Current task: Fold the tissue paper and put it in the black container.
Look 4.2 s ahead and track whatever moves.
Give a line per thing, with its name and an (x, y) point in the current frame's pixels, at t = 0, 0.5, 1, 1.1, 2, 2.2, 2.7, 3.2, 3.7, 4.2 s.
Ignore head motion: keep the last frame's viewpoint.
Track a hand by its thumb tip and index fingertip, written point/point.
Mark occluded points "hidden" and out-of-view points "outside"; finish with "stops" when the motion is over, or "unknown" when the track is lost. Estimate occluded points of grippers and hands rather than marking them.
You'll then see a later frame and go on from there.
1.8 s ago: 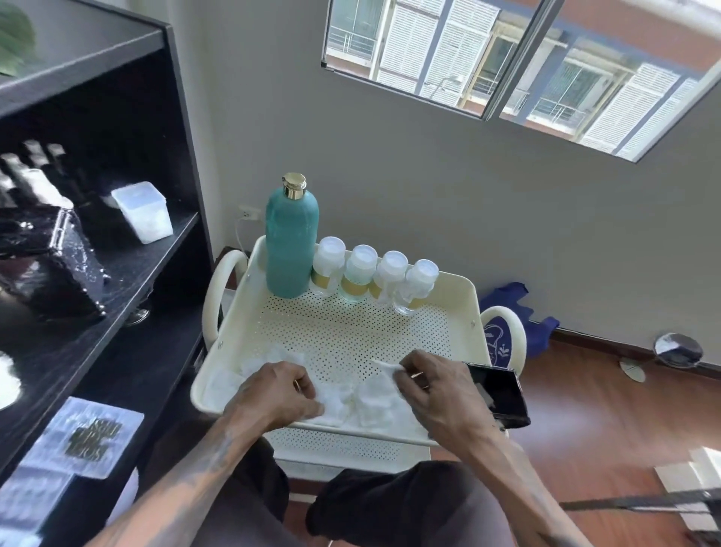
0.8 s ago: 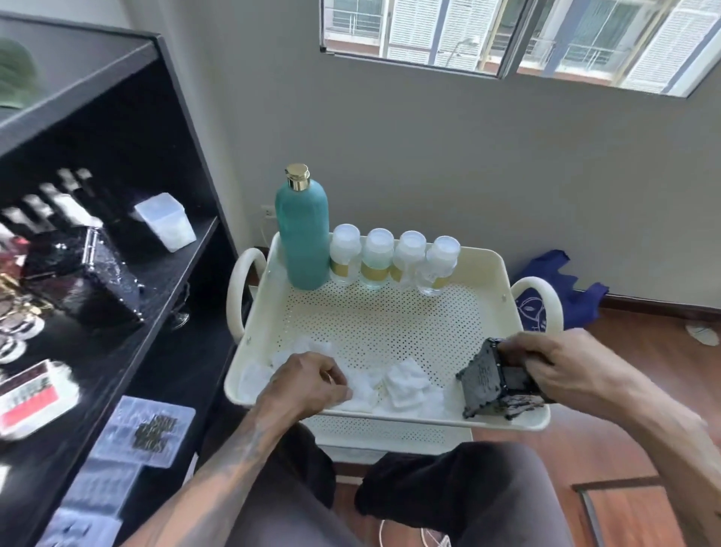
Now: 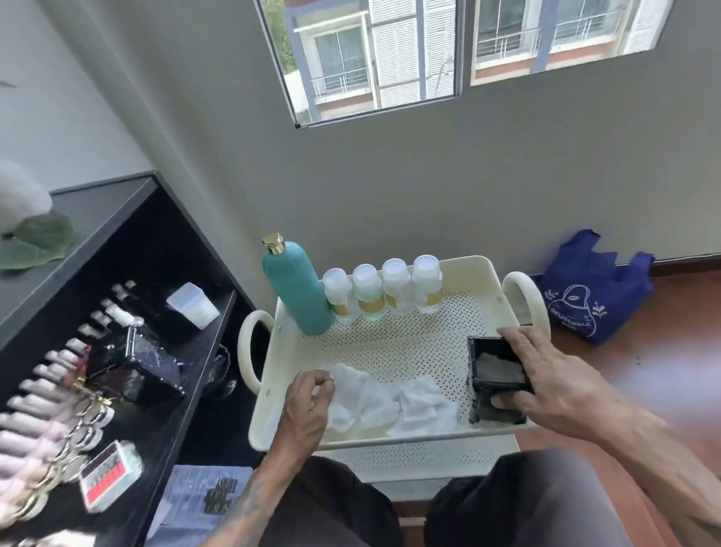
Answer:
black square container: (497, 380) (498, 379) (497, 378) (497, 377) (504, 384) (495, 378) (475, 377) (457, 371) stops
white tissue: (342, 389) (340, 363) (353, 341) (370, 323) (472, 357) (501, 366) hidden hidden hidden hidden
white tissue: hidden hidden hidden hidden hidden hidden (418, 398) (405, 400) (406, 385) (393, 382)
left hand: (329, 384)/(335, 385) (320, 352)/(316, 376) (336, 333)/(339, 336) (354, 322)/(357, 326) (481, 373)/(487, 380) (476, 344)/(495, 346) (369, 425)/(366, 408) (361, 408)/(359, 411) stops
right hand: (499, 389)/(498, 321) (509, 391)/(503, 323) (504, 391)/(499, 323) (501, 391)/(499, 323) (480, 393)/(492, 322) (483, 390)/(496, 322) (468, 379)/(479, 311) (419, 390)/(416, 392) (416, 388)/(421, 398) (405, 378)/(386, 370)

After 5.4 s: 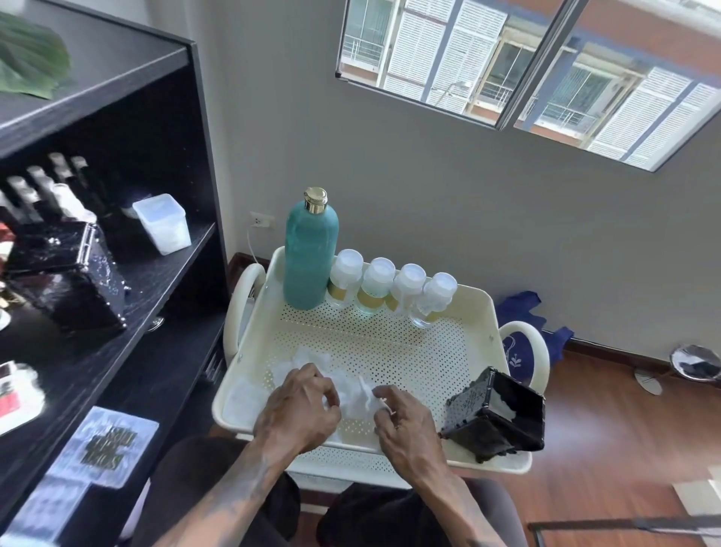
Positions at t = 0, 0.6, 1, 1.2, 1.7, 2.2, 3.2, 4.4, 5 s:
black square container: (497, 416) (497, 416) (497, 416) (497, 416) (497, 416) (510, 420) (517, 425) (497, 415) (492, 415)
white tissue: (370, 398) (385, 395) (419, 409) (526, 387) (489, 401) hidden hidden hidden hidden
white tissue: hidden hidden hidden hidden hidden (324, 389) (535, 412) hidden hidden
white tissue: hidden hidden hidden hidden hidden hidden hidden (379, 403) (367, 395)
left hand: (342, 400)/(339, 401) (343, 398)/(338, 401) (343, 400)/(338, 403) (343, 400)/(338, 404) (342, 401)/(336, 406) (334, 389)/(333, 388) (518, 400)/(512, 400) (318, 410)/(327, 403) (327, 410)/(319, 406)
right hand: (381, 402)/(370, 394) (395, 387)/(403, 410) (425, 386)/(423, 386) (530, 369)/(532, 373) (510, 410)/(491, 402) (509, 430)/(531, 368) (503, 432)/(537, 380) (500, 442)/(538, 379) (373, 400)/(380, 379)

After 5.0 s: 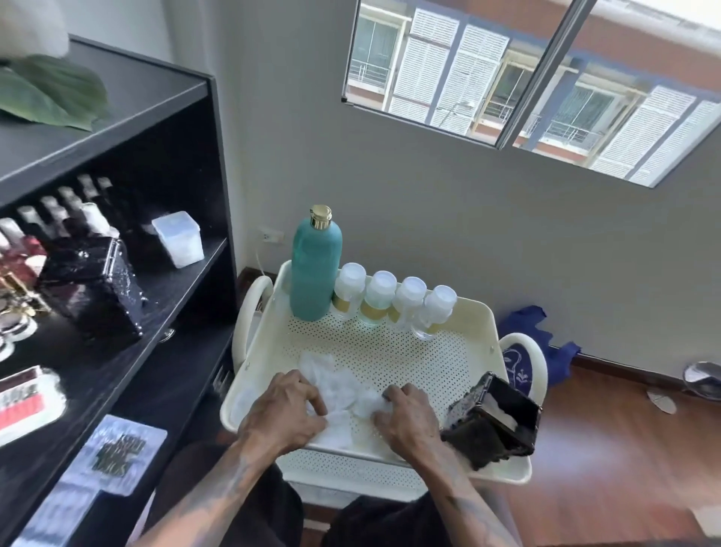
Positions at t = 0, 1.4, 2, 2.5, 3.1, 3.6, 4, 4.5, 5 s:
white tissue: (370, 404) (510, 377) (513, 413) (506, 413) (523, 399) (516, 401) (503, 403) (501, 407) hidden
white tissue: hidden hidden hidden hidden hidden hidden hidden (338, 386) (393, 369)
left hand: (330, 418)/(323, 414) (327, 411)/(323, 411) (327, 414)/(320, 413) (326, 414)/(317, 413) (326, 411)/(319, 412) (325, 411)/(318, 412) (327, 409)/(319, 411) (326, 410)/(319, 412) (388, 372)/(388, 362)
right hand: (375, 409)/(383, 389) (510, 397)/(516, 399) (497, 426)/(496, 416) (511, 397)/(517, 402) (496, 404)/(500, 419) (518, 394)/(523, 381) (510, 409)/(514, 405) (482, 413)/(486, 432) (487, 439)/(512, 387)

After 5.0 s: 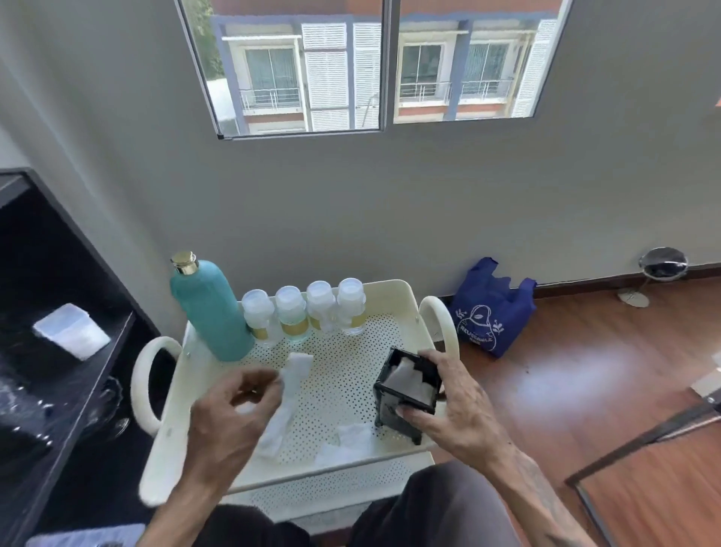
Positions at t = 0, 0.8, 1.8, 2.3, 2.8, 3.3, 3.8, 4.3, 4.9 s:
black square container: (407, 392) (407, 381) (380, 393) (384, 392) (405, 387) (383, 393) (343, 397) stops
white tissue: (291, 381) (385, 371) hidden hidden hidden hidden hidden hidden hidden
white tissue: hidden hidden (315, 390) (312, 375) (409, 380) hidden hidden hidden hidden
white tissue: (356, 436) (356, 436) (356, 436) (356, 436) (356, 436) (356, 436) (356, 436) (344, 442) (363, 328)
left hand: (281, 388)/(278, 378) (418, 392)/(393, 426) (287, 422)/(295, 414) (312, 376)/(314, 387) (413, 372)/(403, 384) (300, 365)/(308, 372) (268, 436)/(270, 423) (253, 425)/(260, 421) (255, 423)/(260, 419)
right hand: (400, 412)/(414, 353) (401, 415)/(405, 353) (382, 407)/(400, 350) (382, 407)/(401, 350) (383, 405)/(404, 350) (377, 406)/(399, 351) (335, 410)/(333, 378) (351, 435)/(341, 417) (367, 333)/(371, 340)

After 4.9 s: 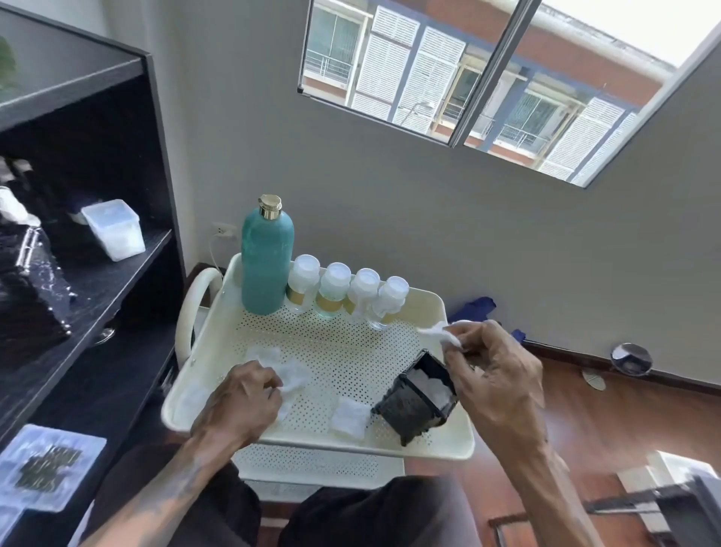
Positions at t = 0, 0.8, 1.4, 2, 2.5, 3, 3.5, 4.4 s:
black square container: (417, 398) (417, 398) (417, 398) (417, 398) (427, 402) (447, 405) (443, 402) (451, 400)
white tissue: (350, 417) (350, 417) (335, 412) hidden hidden hidden hidden hidden
white tissue: hidden hidden hidden (289, 369) (284, 372) (290, 384) (301, 388) (308, 317)
left hand: (277, 382)/(281, 379) (274, 382)/(281, 382) (273, 382)/(279, 382) (274, 377)/(272, 381) (260, 374)/(279, 356) (276, 377)/(280, 367) (286, 417)/(303, 396) (311, 330)/(308, 320)
right hand: (445, 340)/(452, 348) (390, 370)/(382, 356) (339, 409)/(342, 411) (439, 399)/(413, 399) (424, 398)/(434, 357) (429, 397)/(444, 353) (428, 394)/(444, 352) (409, 413)/(449, 352)

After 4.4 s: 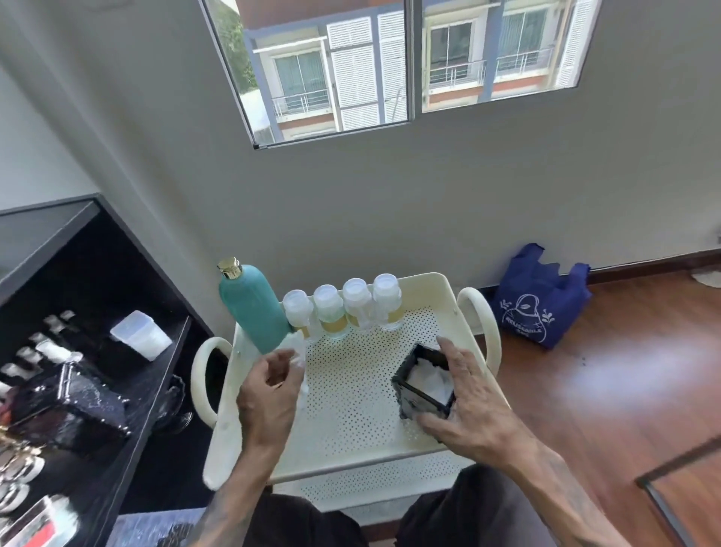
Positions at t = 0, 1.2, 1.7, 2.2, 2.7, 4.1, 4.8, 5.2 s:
black square container: (424, 385) (439, 392) (429, 390) (433, 368) (408, 391) (345, 405) stops
white tissue: (293, 350) (438, 381) (418, 359) (416, 369) (414, 379) (388, 387) (388, 387) hidden
white tissue: hidden (288, 382) (288, 382) (288, 382) (288, 382) (287, 399) (361, 344) hidden
left hand: (300, 361)/(295, 353) (413, 357)/(435, 355) (401, 362)/(396, 358) (430, 386)/(420, 404) (355, 371)/(375, 377) (290, 435)/(294, 430) (292, 436)/(289, 441) (270, 417)/(268, 424)
right hand: (415, 406)/(438, 331) (414, 413)/(426, 350) (411, 413)/(424, 350) (415, 405)/(424, 348) (409, 423)/(418, 354) (295, 397)/(287, 382) (379, 350)/(381, 353) (426, 376)/(422, 392)

